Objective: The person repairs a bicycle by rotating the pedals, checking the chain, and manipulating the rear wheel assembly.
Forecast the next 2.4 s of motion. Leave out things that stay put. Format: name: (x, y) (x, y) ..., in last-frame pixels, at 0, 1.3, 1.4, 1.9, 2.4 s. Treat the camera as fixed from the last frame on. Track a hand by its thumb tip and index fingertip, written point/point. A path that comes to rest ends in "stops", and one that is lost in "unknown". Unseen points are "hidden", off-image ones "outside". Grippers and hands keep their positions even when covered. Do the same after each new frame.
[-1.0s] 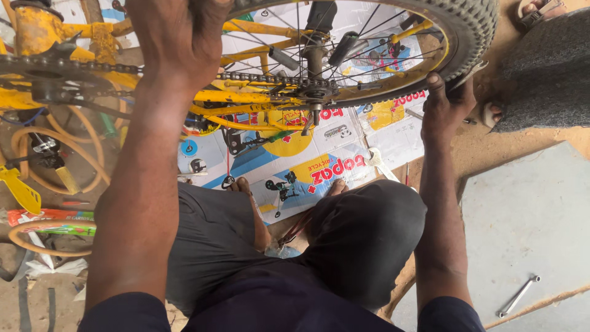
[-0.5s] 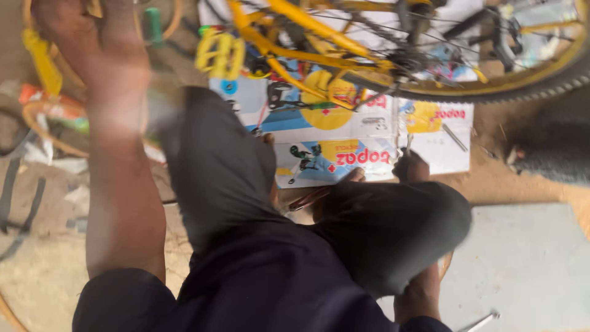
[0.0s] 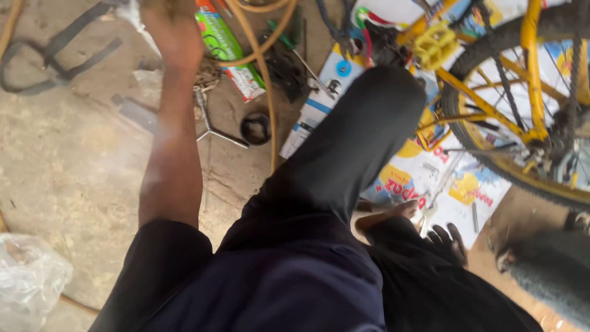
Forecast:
left hand: (179, 9)/(179, 11) (154, 109)/(154, 110) (146, 98)/(144, 97) outside outside
right hand: (451, 231)/(451, 217) (361, 156)/(354, 137) (354, 148)/(348, 131) (287, 45)/(283, 34) (322, 49)/(320, 41)

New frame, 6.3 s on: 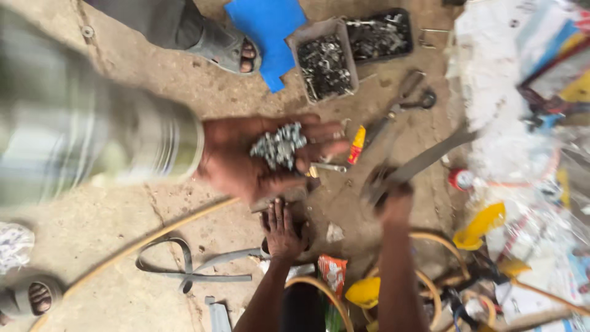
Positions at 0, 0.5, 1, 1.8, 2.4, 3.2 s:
large dark flat spanner: (426, 161) (365, 305) (349, 308) (371, 329) outside outside
left hand: (306, 224)/(286, 202) (295, 195)/(274, 167) (277, 121)/(262, 99) (303, 166)/(297, 161) outside outside
right hand: (393, 183)/(389, 178) outside/(354, 319) outside outside (364, 319)/(365, 318) outside

